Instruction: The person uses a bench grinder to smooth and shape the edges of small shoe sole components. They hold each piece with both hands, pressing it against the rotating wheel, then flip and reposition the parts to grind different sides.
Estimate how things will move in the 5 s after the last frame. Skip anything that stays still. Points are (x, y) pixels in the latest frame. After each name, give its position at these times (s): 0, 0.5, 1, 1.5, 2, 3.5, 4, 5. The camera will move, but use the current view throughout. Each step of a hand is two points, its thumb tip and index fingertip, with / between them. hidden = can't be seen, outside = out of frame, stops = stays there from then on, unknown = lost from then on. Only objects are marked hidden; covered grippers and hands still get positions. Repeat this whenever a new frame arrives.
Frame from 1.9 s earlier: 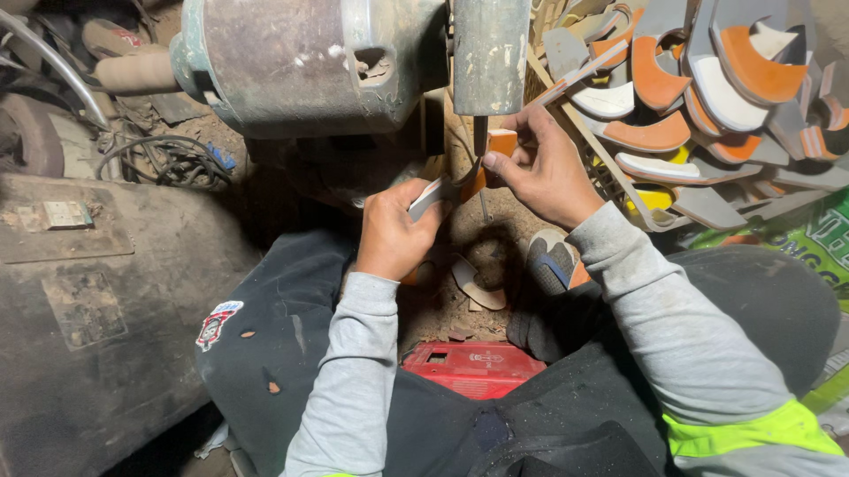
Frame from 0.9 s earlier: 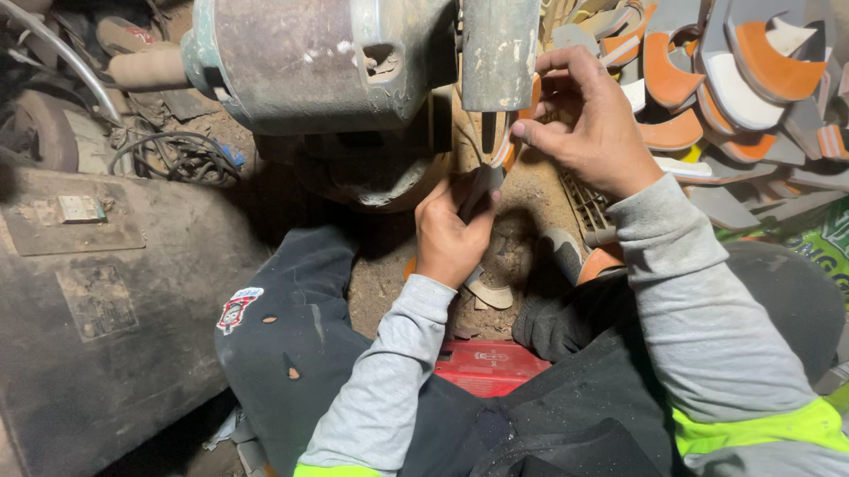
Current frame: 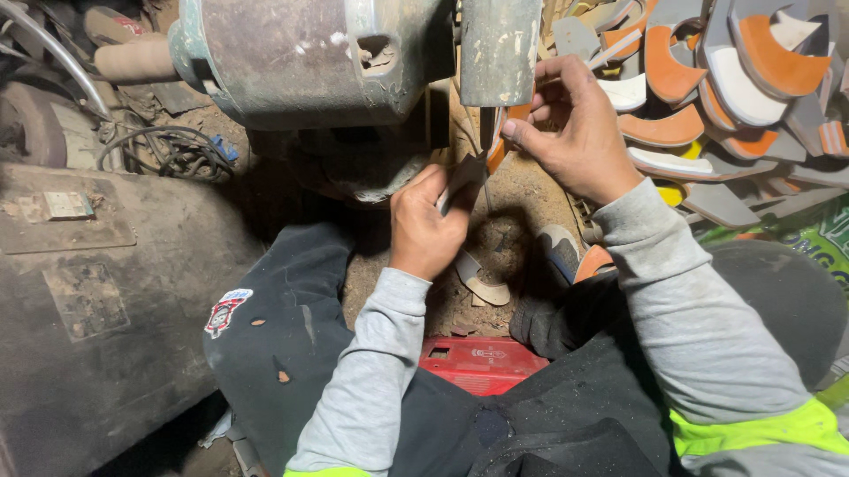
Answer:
curved orange and gray sole piece: (488, 159) (476, 173) (465, 193) (484, 164) (493, 166) (439, 184) (494, 157) (479, 168)
left hand: (467, 191)/(465, 183) (442, 198)/(449, 189) (439, 206)/(441, 195) (454, 219)/(459, 188) (451, 177)/(458, 165) (407, 174)/(401, 152) (454, 173)/(469, 164) (438, 178)/(445, 170)
right hand: (505, 128)/(528, 78) (498, 147)/(520, 108) (489, 178)/(504, 155) (532, 156)/(530, 121) (532, 114)/(536, 122) (493, 194)/(508, 192) (540, 105)/(551, 117) (516, 131)/(520, 129)

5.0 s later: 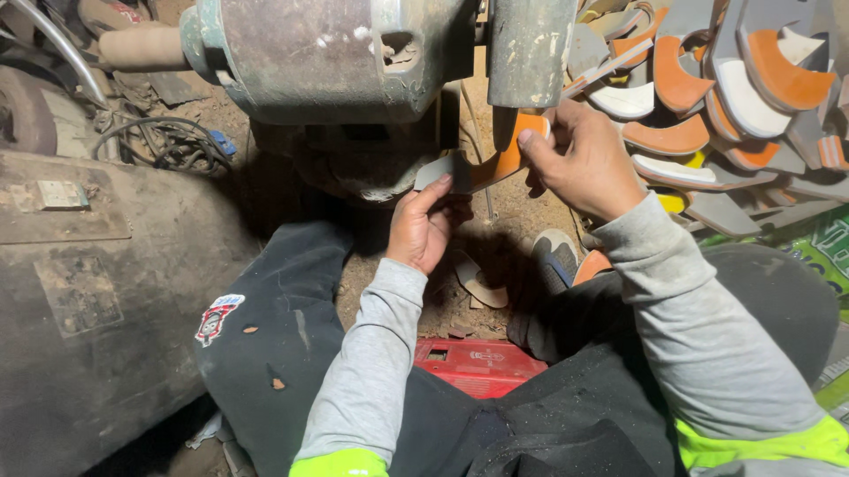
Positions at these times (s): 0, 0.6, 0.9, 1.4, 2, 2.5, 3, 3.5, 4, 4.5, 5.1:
curved orange and gray sole piece: (486, 170) (472, 177) (498, 163) (510, 151) (500, 161) (482, 177) (475, 172) (509, 153) (497, 164) (477, 185) (511, 156)
left hand: (443, 179)/(450, 171) (443, 180)/(439, 155) (453, 179)/(466, 167) (475, 171)/(495, 164) (457, 174)/(478, 171) (444, 183)/(454, 180) (454, 180)/(451, 161) (482, 170)/(499, 161) (458, 177)/(474, 171) (443, 188)/(449, 187) (484, 176)/(500, 173)
right hand: (526, 135)/(529, 133) (519, 187)/(527, 182) (550, 132)/(559, 151) (558, 93)/(571, 113) (542, 114)/(553, 119) (520, 149)/(538, 165) (535, 175)/(541, 169) (560, 95)/(566, 105) (536, 123)/(531, 111) (518, 168)/(532, 171) (555, 117)/(570, 103)

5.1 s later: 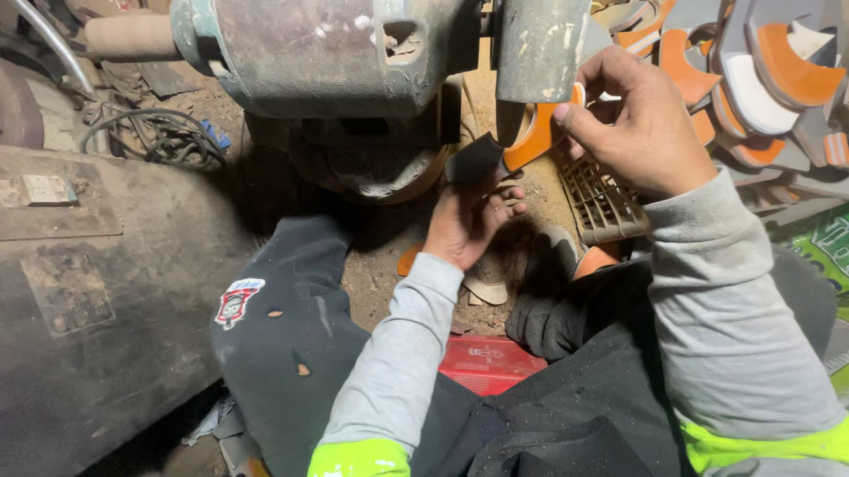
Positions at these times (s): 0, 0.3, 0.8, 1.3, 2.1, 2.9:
curved orange and gray sole piece: (513, 151) (511, 146) (482, 167) stops
left hand: (485, 172)/(502, 168) (489, 164)/(504, 156) (451, 180)/(461, 178) (463, 189)/(463, 161) (452, 166)/(461, 160) (455, 172)/(458, 176)
right hand: (559, 111)/(575, 97) (550, 95)/(563, 81) (525, 141)/(541, 132) (544, 166)/(549, 153) (531, 134)/(542, 126) (545, 138)/(542, 142)

